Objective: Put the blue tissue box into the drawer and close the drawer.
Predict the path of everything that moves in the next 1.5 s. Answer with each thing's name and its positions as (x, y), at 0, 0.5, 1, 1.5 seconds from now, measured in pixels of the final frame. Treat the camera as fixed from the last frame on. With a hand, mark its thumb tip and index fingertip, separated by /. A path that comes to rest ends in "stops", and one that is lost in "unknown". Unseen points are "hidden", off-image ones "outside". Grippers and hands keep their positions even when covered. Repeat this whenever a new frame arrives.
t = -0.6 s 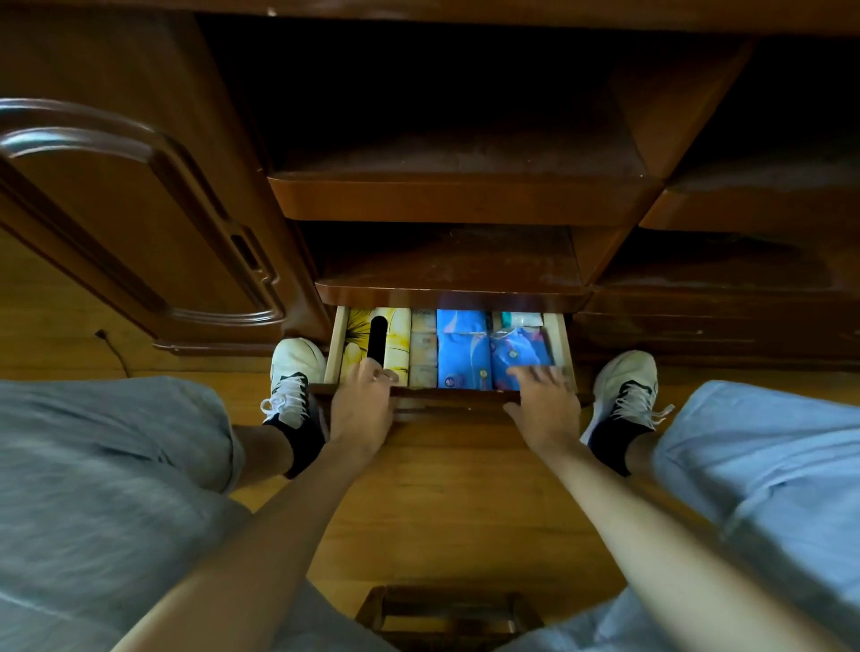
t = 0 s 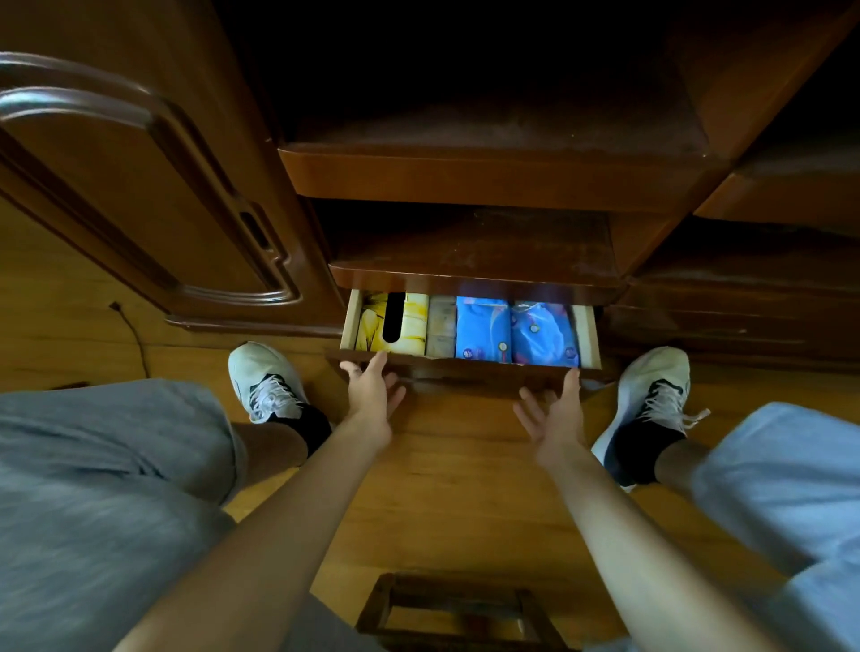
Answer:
wooden drawer: (469, 368) (475, 309) (475, 312) (470, 307)
left hand: (384, 353)/(345, 363) (415, 327)/(360, 298) (384, 324)/(384, 315) (400, 332)/(371, 295)
right hand: (570, 366)/(561, 378) (528, 322)/(566, 320) (561, 341)/(571, 327) (540, 346)/(566, 308)

